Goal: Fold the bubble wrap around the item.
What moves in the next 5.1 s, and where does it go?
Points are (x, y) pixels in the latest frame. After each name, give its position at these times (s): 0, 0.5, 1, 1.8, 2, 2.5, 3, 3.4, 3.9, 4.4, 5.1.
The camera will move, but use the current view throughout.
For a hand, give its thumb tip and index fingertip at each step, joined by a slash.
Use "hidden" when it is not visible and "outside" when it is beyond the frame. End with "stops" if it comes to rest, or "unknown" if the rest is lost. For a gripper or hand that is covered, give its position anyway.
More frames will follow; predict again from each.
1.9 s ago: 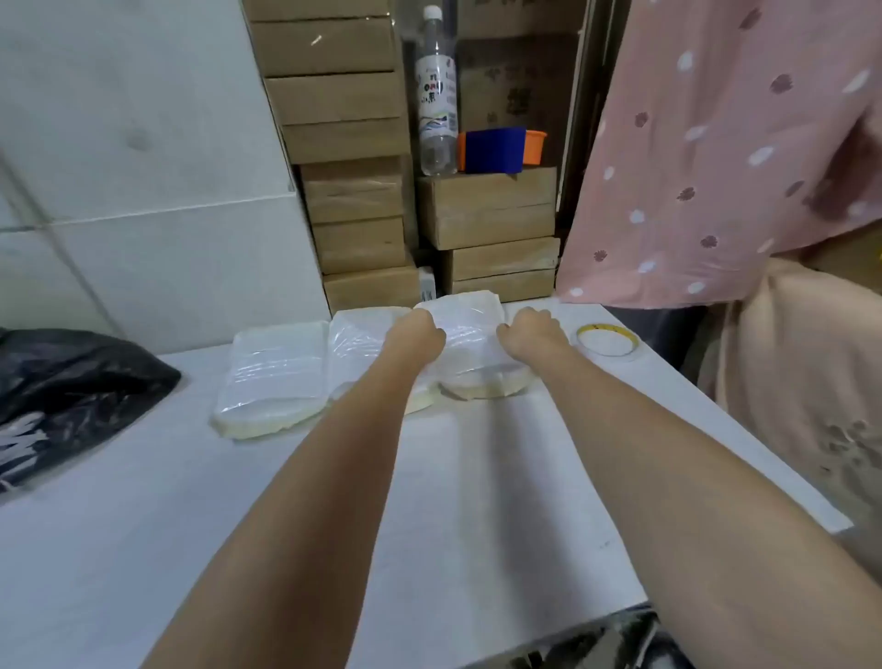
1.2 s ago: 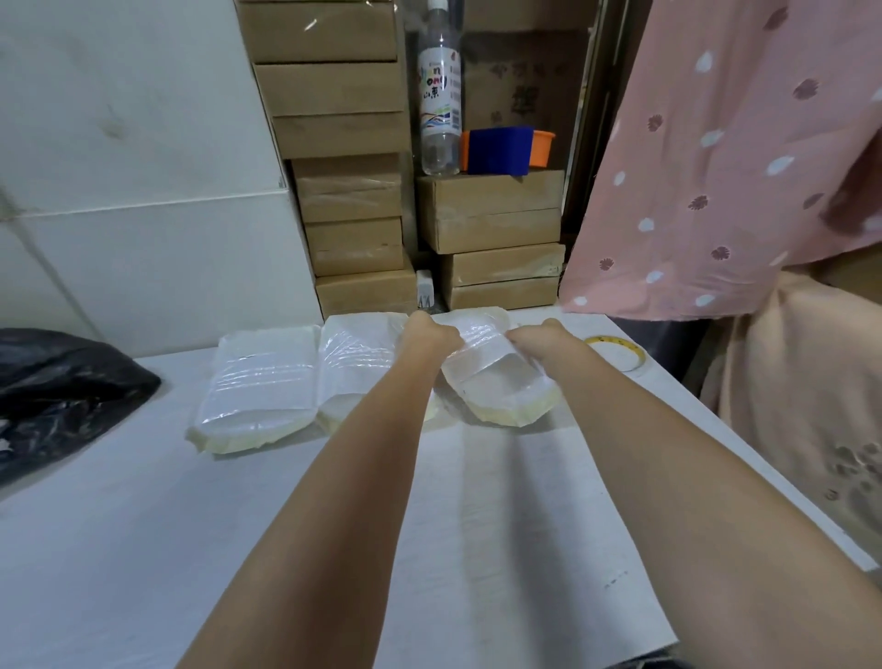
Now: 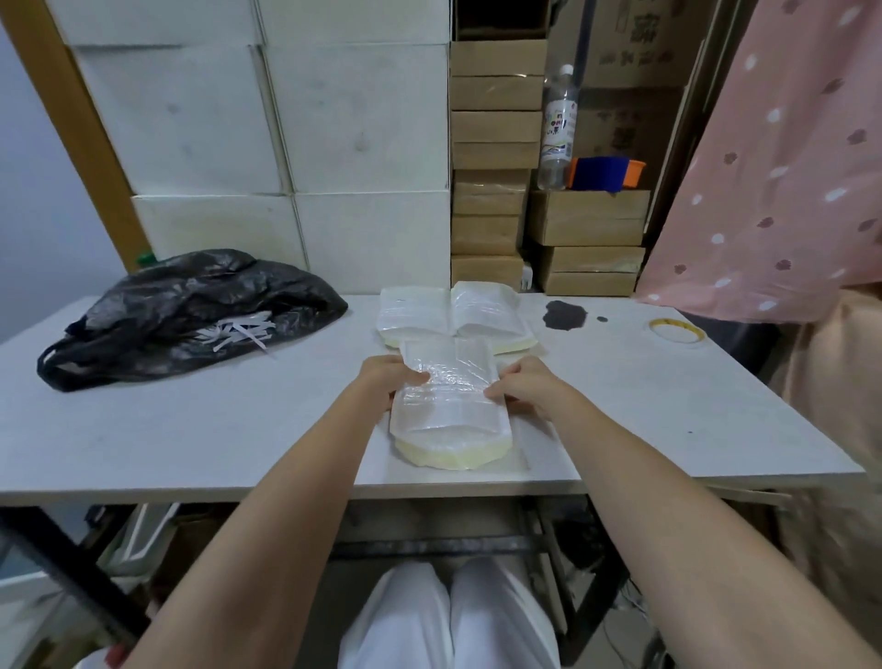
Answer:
white bubble wrap pouch: (451, 404) (453, 407) (451, 391) (449, 375) (449, 366) (451, 369) (443, 368) (448, 363) (448, 367) (450, 369) (454, 376)
left hand: (431, 381)/(422, 373) (384, 400)/(420, 361) (413, 429)/(432, 402) (417, 367)/(404, 359) (418, 367)/(401, 336) (410, 369)/(400, 335) (418, 364)/(403, 337) (463, 399)/(443, 356) (457, 399)/(438, 357) (463, 391)/(442, 360) (429, 392)/(446, 356)
right hand: (482, 393)/(499, 378) (520, 401)/(492, 382) (492, 410)/(480, 400) (485, 371)/(488, 373) (479, 374)/(485, 337) (483, 369)/(490, 354) (443, 385)/(441, 352) (444, 387)/(439, 347) (461, 406)/(452, 367) (450, 370)/(450, 318) (480, 375)/(459, 337)

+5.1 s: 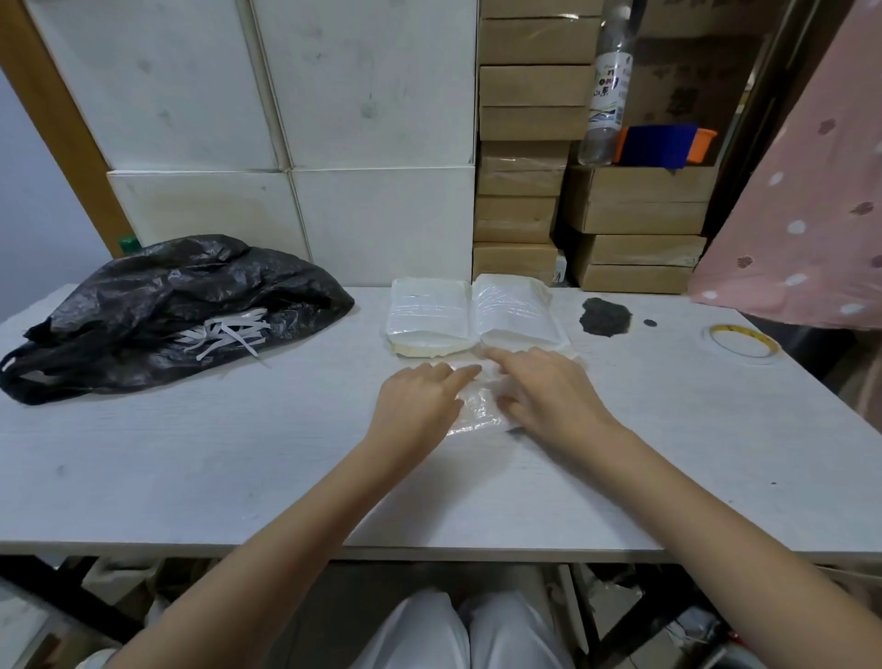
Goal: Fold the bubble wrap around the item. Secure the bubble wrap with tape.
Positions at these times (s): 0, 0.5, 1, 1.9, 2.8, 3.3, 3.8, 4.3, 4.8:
white bubble wrap pouch: (478, 400) (480, 398) (479, 397) (480, 398) (472, 397) (484, 391) (502, 389) (490, 394) (488, 395)
roll of white tape with yellow core: (741, 341) (741, 341) (741, 341) (741, 341) (741, 341) (741, 341) (741, 337) (724, 327) (559, 299)
left hand: (448, 417)/(468, 375) (443, 362)/(461, 362) (461, 435)/(466, 381) (486, 452)/(471, 390) (466, 417)/(459, 386) (464, 435)/(479, 406) (498, 436)/(502, 420) (471, 430)/(477, 416) (473, 414)/(459, 397)
right hand: (510, 400)/(486, 353) (501, 389)/(501, 377) (543, 409)/(510, 367) (514, 356)/(502, 340) (489, 441)/(484, 388) (623, 371)/(616, 355) (730, 346)/(738, 345) (736, 344)/(726, 344) (567, 335)/(561, 335)

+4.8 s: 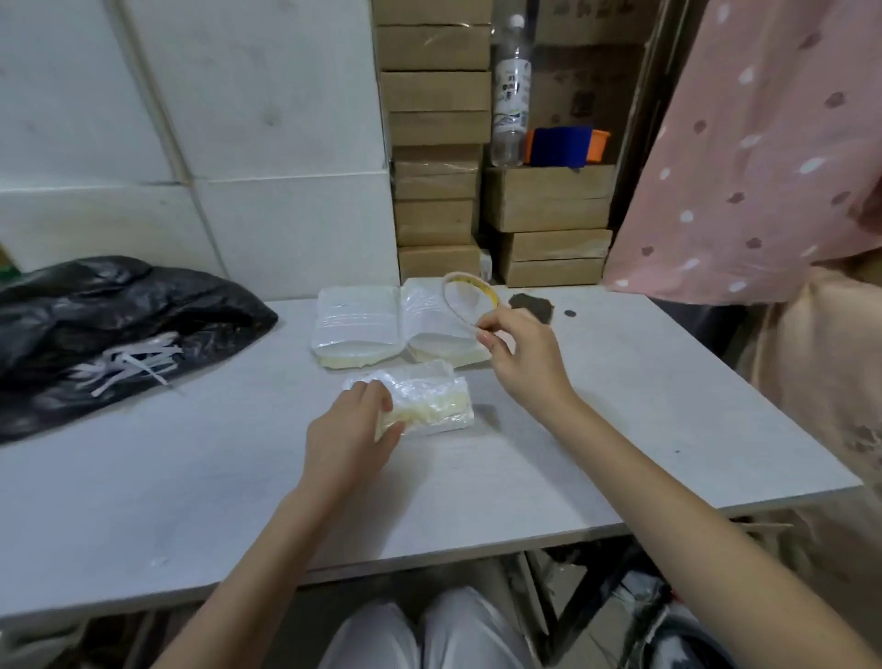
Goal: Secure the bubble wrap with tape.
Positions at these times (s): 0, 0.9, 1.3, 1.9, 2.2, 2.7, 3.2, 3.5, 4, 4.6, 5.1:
white bubble wrap pouch: (413, 400) (381, 409) stops
roll of white tape with yellow core: (471, 299) (395, 381) (400, 383) (410, 379) (409, 377) (406, 382) (414, 377) (412, 376) (429, 375) (418, 387) (416, 392)
left hand: (399, 421)/(385, 405) (383, 393)/(372, 389) (377, 400)/(370, 400) (374, 398)/(369, 384) (371, 394)/(377, 381) (369, 396)/(361, 398) (370, 393)/(363, 399) (371, 391)/(363, 400) (354, 395)/(362, 403) (340, 403)/(342, 420) (339, 414)/(336, 427)
right hand: (483, 333)/(478, 334) (409, 405)/(409, 405) (390, 419)/(403, 373) (388, 417)/(429, 341) (382, 414)/(424, 341) (382, 437)/(415, 339) (383, 406)/(438, 338) (373, 397)/(424, 344) (382, 395)/(447, 351) (372, 407)/(441, 351) (378, 414)/(438, 355)

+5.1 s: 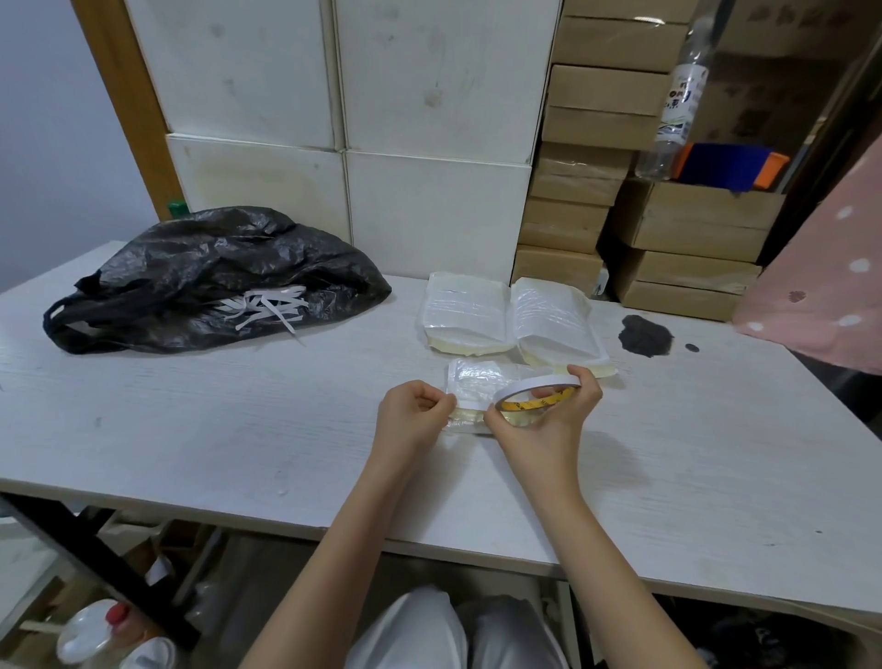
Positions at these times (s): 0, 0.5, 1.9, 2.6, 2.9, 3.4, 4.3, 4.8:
white bubble wrap pouch: (488, 397) (484, 397) (503, 397) (505, 398) (508, 400) (507, 401) (510, 400) (523, 397)
roll of white tape with yellow core: (536, 395) (528, 393) (558, 388) (559, 383) (564, 393) (562, 381) (612, 416) (624, 416)
left hand: (449, 397)/(447, 409) (445, 405)/(435, 399) (508, 448)/(499, 418) (506, 451)/(495, 417) (512, 447)/(506, 396) (511, 459)/(510, 426) (511, 454)/(514, 420) (540, 395)/(502, 404)
right hand: (488, 407)/(561, 362) (487, 414)/(553, 360) (506, 392)/(590, 355) (516, 397)/(596, 349) (513, 403)/(593, 366) (511, 386)/(593, 354) (557, 418)/(631, 394) (566, 405)/(636, 398)

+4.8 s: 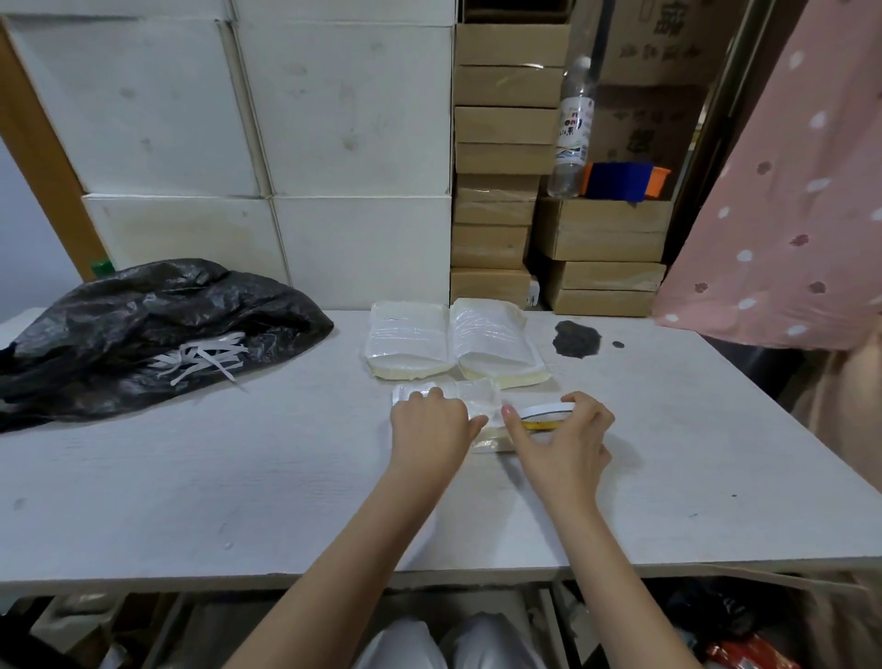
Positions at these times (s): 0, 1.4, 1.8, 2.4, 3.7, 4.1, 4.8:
white bubble wrap pouch: (462, 412) (449, 415) (446, 416) (447, 417) (438, 419) (450, 412) (448, 411)
roll of white tape with yellow core: (554, 417) (551, 421) (549, 419) (545, 421) (594, 440) stops
left hand: (478, 408)/(446, 422) (482, 435)/(505, 439) (476, 434)/(511, 443) (479, 442)/(509, 446) (408, 440)/(392, 449) (397, 434)/(411, 439) (395, 447)/(406, 452)
right hand: (504, 414)/(566, 398) (515, 430)/(513, 433) (523, 436)/(519, 444) (528, 443)/(521, 448) (467, 433)/(458, 432) (406, 423)/(402, 428) (405, 430)/(407, 436)

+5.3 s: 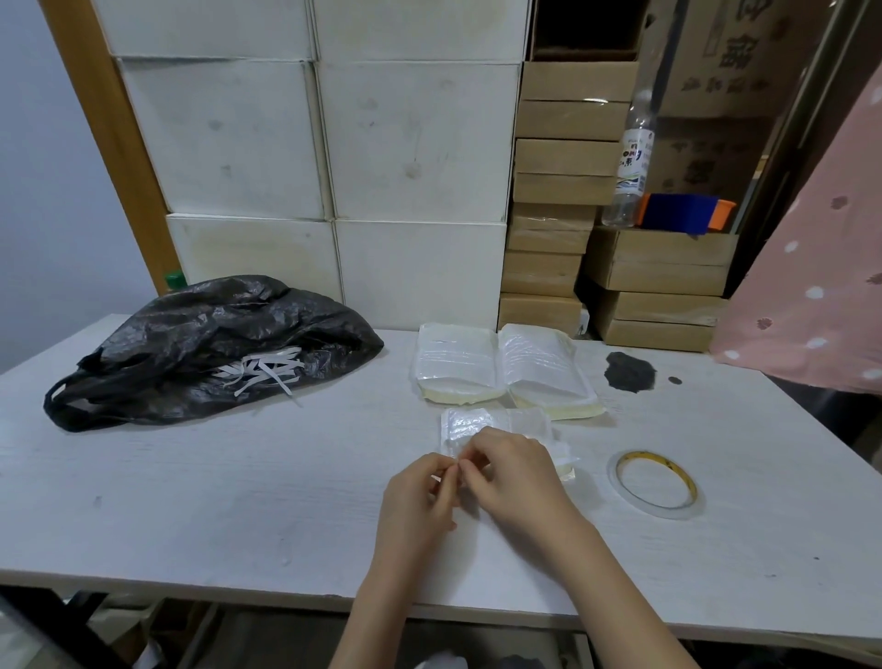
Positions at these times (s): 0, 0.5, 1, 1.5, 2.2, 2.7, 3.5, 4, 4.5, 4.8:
white tape backing strip: hidden (500, 459) (537, 454) (526, 459) (566, 453) (591, 460) (373, 412) (369, 451) stops
left hand: (454, 471)/(468, 478) (441, 465)/(451, 476) (441, 464)/(454, 477) (441, 469)/(454, 480) (441, 469)/(454, 480) (442, 469)/(455, 480) (444, 470)/(454, 484) (440, 474)/(450, 485) (445, 471)/(455, 484) (445, 468)/(458, 479)
right hand: (462, 458)/(462, 462) (506, 442)/(502, 447) (548, 442)/(545, 450) (532, 483)/(525, 483) (562, 449)/(568, 451) (597, 442)/(603, 439) (370, 401)/(362, 405) (360, 445)/(346, 446) (495, 379)/(455, 373) (595, 475)/(559, 442)

